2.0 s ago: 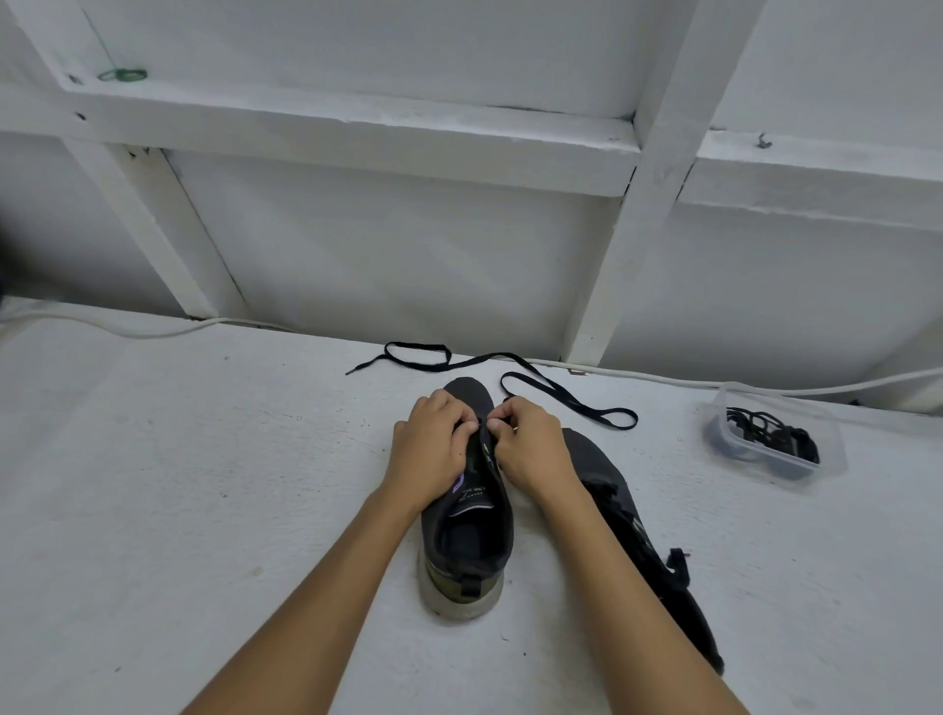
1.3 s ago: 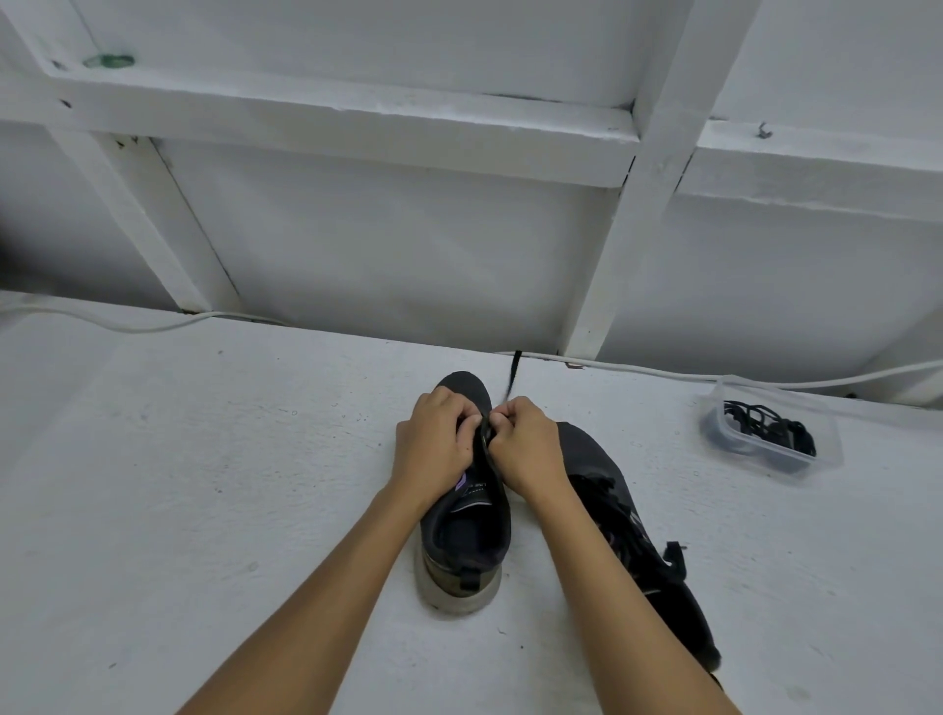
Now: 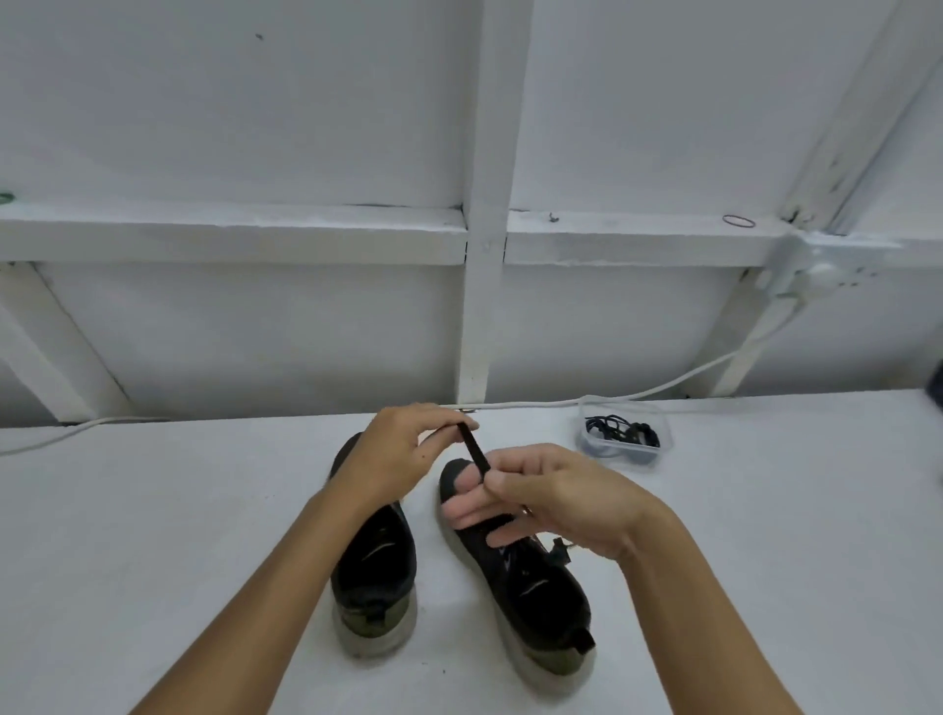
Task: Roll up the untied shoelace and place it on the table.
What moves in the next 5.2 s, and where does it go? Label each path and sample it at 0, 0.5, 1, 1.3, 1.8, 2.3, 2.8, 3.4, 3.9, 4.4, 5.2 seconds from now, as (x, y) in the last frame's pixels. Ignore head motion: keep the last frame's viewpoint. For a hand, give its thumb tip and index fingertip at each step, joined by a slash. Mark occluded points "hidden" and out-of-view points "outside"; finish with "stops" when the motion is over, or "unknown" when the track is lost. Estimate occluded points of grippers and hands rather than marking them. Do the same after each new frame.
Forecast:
flat black shoelace: (474, 450) (490, 414) (524, 402) (531, 369) (524, 378) (519, 369) (529, 370) (519, 370) (531, 377) (522, 488) (637, 537)
left hand: (456, 427)/(476, 425) (469, 401)/(471, 435) (501, 449)/(486, 474) (501, 410)/(517, 429) (494, 437)/(498, 462) (517, 420)/(512, 454) (501, 390)/(507, 422) (494, 454)/(496, 488) (503, 450)/(499, 474) (535, 442)/(533, 451) (646, 516)/(652, 513)
right hand: (484, 476)/(457, 485) (520, 406)/(501, 420) (540, 337)/(490, 390) (676, 281)/(498, 335) (658, 301)/(486, 352) (646, 288)/(486, 342) (648, 295)/(490, 353) (614, 309)/(479, 355) (639, 313)/(497, 351) (569, 390)/(481, 498) (654, 481)/(674, 531)

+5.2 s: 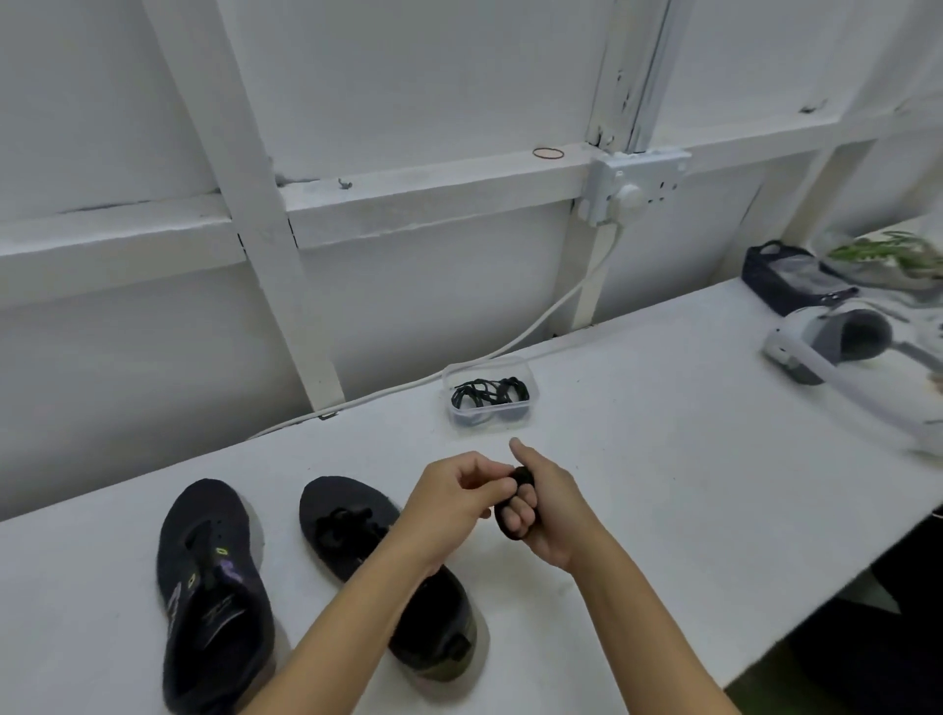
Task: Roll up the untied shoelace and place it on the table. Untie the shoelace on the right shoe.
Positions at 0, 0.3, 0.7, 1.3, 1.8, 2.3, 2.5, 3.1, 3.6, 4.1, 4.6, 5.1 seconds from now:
black sneaker: (215, 597) (215, 597) (215, 597) (215, 597) (215, 597) (215, 597) (215, 597) (184, 611) (101, 643) (89, 646) stops
black sneaker: (386, 568) (386, 568) (386, 568) (386, 568) (386, 568) (386, 568) (386, 568) (348, 563) (325, 569) (341, 559) stops
flat black shoelace: (513, 501) (519, 496) (531, 496) (529, 492) (518, 495) stops
flat black shoelace: (351, 534) (351, 534) (351, 534) (351, 534) (351, 534) (351, 534) (351, 534) (351, 534) (351, 534) (321, 528) (283, 504) (303, 513)
left hand: (507, 486)/(513, 480) (508, 475)/(511, 472) (517, 477)/(521, 475) (517, 466)/(519, 468) (506, 470)/(507, 465) (388, 470)/(394, 471) (283, 563)/(274, 551) (238, 656)/(203, 592) (173, 643)/(136, 614) (311, 516)/(335, 487) (224, 455)/(234, 458) (320, 538)/(318, 526)
right hand: (512, 445)/(531, 497) (532, 448)/(511, 487) (539, 448)/(523, 485) (546, 467)/(544, 467) (546, 472)/(539, 471) (443, 501)/(433, 496) (414, 595)/(410, 530) (317, 652)/(364, 536) (291, 644)/(334, 540) (362, 563)/(366, 562) (364, 569)/(388, 557) (336, 551)/(338, 528)

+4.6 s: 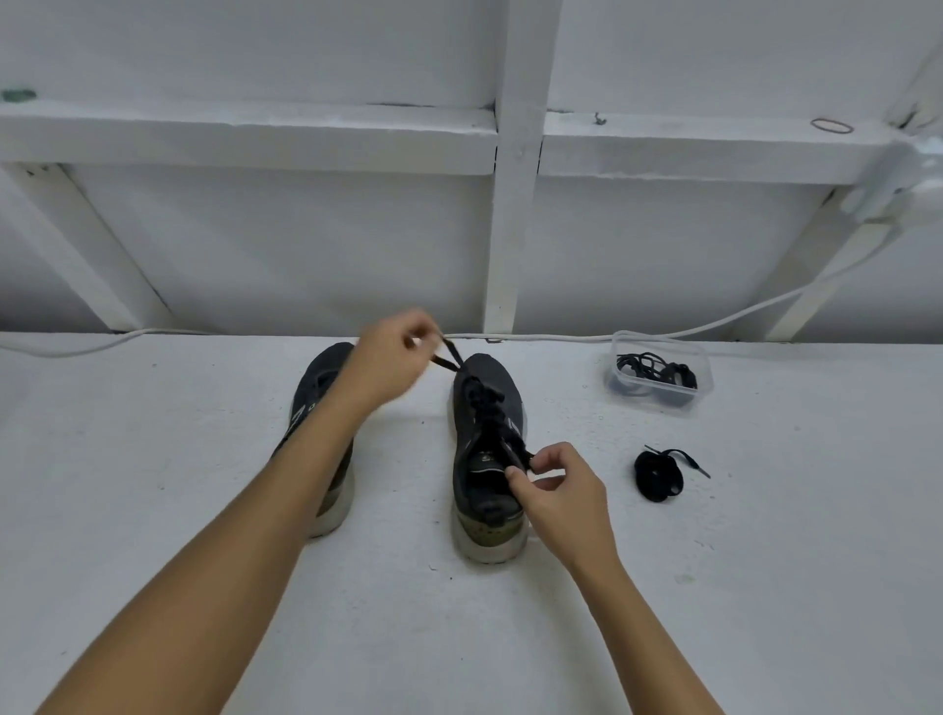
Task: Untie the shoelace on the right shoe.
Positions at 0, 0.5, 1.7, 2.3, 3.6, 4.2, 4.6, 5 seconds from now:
flat black shoelace: (471, 386) (483, 401) (497, 418) (496, 416) (502, 412) (486, 413) stops
left hand: (432, 332)/(438, 338) (484, 429)/(483, 420) (451, 425)/(402, 387) (474, 418)/(467, 411) (449, 419)/(459, 431) (453, 408)/(456, 423) (452, 416)/(461, 428) (455, 419)/(461, 428)
right hand: (510, 471)/(533, 470) (494, 445)/(499, 428) (549, 452)/(529, 438) (483, 455)/(501, 416) (561, 419)/(550, 443) (495, 450)/(497, 445) (504, 451)/(499, 440) (504, 451)/(499, 435)

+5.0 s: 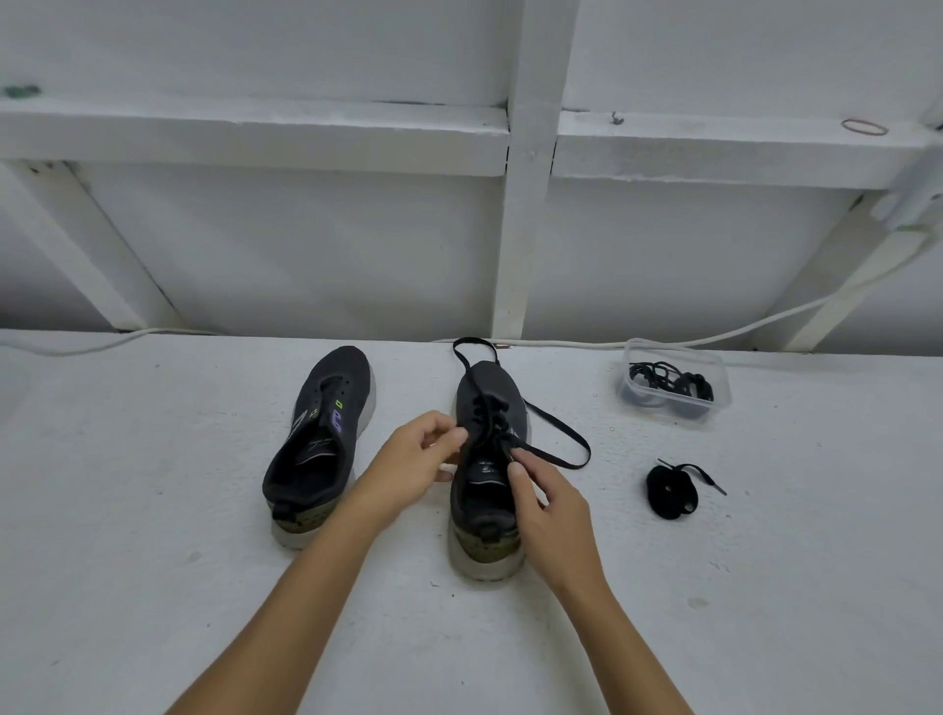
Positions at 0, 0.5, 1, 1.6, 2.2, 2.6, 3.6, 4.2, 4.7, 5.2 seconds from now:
black sneaker: (488, 467) (484, 466) (479, 462) (509, 475) (507, 474) stops
flat black shoelace: (492, 422) (485, 421) (477, 418) (507, 427) (502, 425) (512, 427) (512, 426) (507, 425) (510, 425) (505, 417)
left hand: (460, 430)/(466, 439) (428, 399)/(435, 410) (429, 392)/(440, 405) (467, 427)/(471, 444) (430, 401)/(449, 417) (454, 419)/(464, 432) (478, 437)/(492, 450) (460, 419)/(467, 439) (473, 420)/(479, 444) (480, 436)/(492, 454)
right hand: (510, 464)/(505, 448) (509, 466)/(502, 451) (510, 462)/(496, 449) (547, 480)/(529, 485) (532, 473)/(521, 454) (533, 474)/(521, 455) (531, 476)/(514, 460) (529, 473)/(514, 455) (520, 470)/(515, 445) (493, 448)/(496, 455)

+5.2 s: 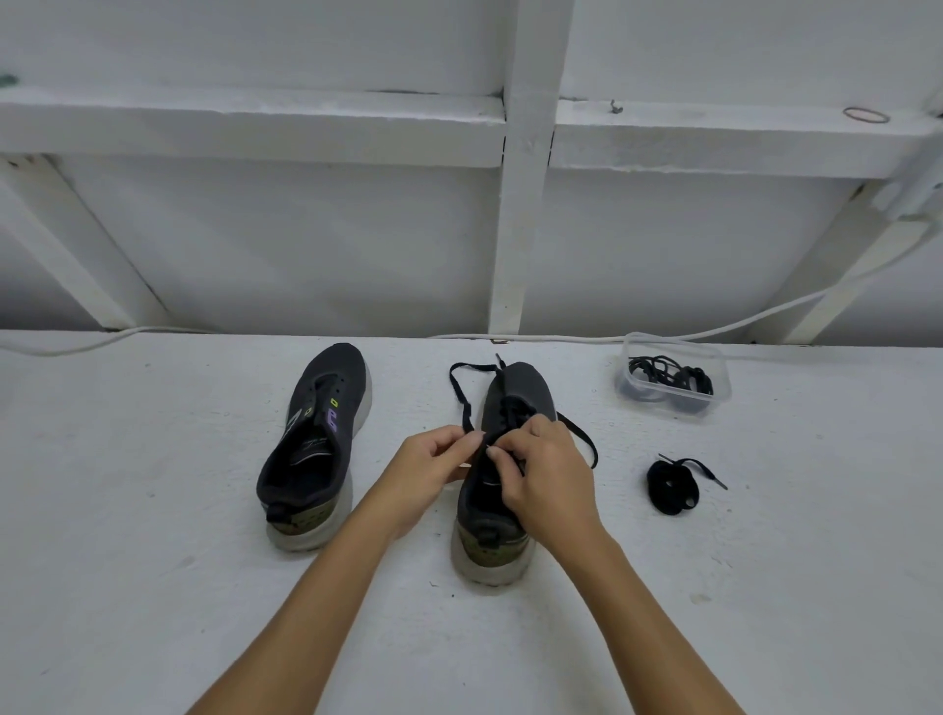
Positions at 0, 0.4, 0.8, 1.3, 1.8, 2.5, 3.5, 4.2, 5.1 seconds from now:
black sneaker: (501, 470) (501, 471) (503, 472) (506, 472) (491, 468) (499, 467) (503, 468) (477, 464) (479, 463)
left hand: (479, 434)/(491, 452) (478, 450)/(487, 440) (479, 444)/(487, 441) (491, 462)/(482, 440) (464, 449)/(473, 428) (476, 452)/(484, 442) (483, 436)/(485, 418) (452, 426)/(465, 415) (455, 428)/(465, 416)
right hand: (492, 446)/(495, 453) (498, 450)/(501, 460) (489, 446)/(489, 452) (527, 461)/(518, 459) (508, 441)/(507, 455) (550, 423)/(539, 436) (535, 435)/(525, 452) (526, 433)/(513, 452) (510, 438)/(509, 456)

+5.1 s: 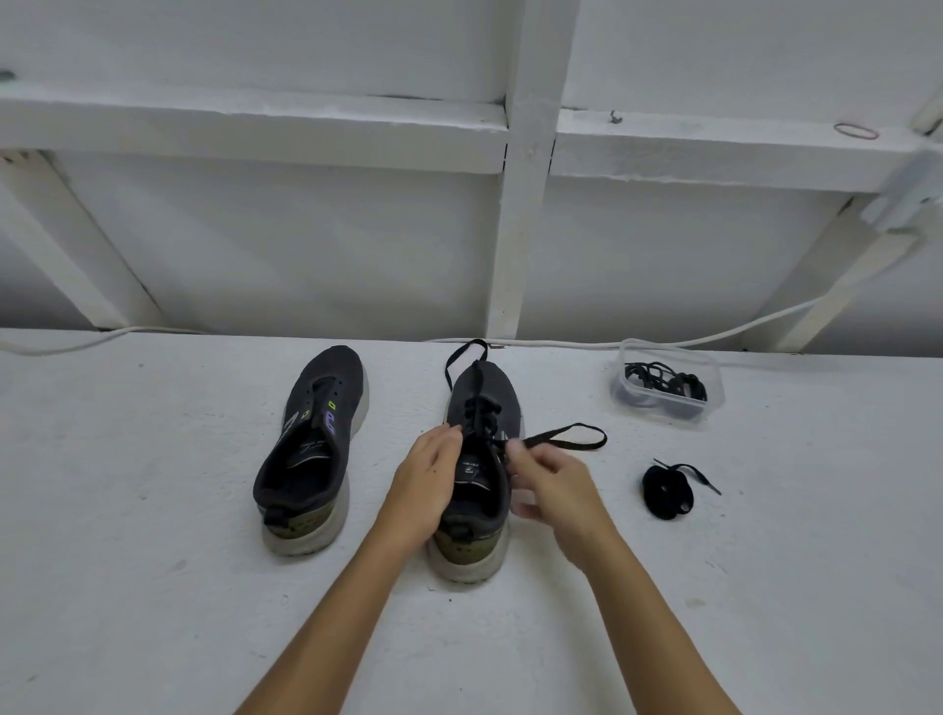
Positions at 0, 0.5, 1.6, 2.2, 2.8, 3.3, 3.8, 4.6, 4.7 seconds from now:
left hand: (454, 432)/(463, 420) (454, 433)/(463, 421) (484, 454)/(486, 453) (483, 453)/(482, 456) (487, 452)/(485, 460) (483, 455)/(488, 461) (481, 453)/(481, 462) (460, 444)/(465, 447) (455, 435)/(458, 442)
right hand: (509, 442)/(507, 460) (498, 444)/(491, 463) (502, 452)/(488, 451) (504, 452)/(492, 457) (505, 457)/(491, 458) (503, 447)/(497, 460) (502, 452)/(494, 461) (487, 464)/(482, 441) (493, 460)/(484, 438)

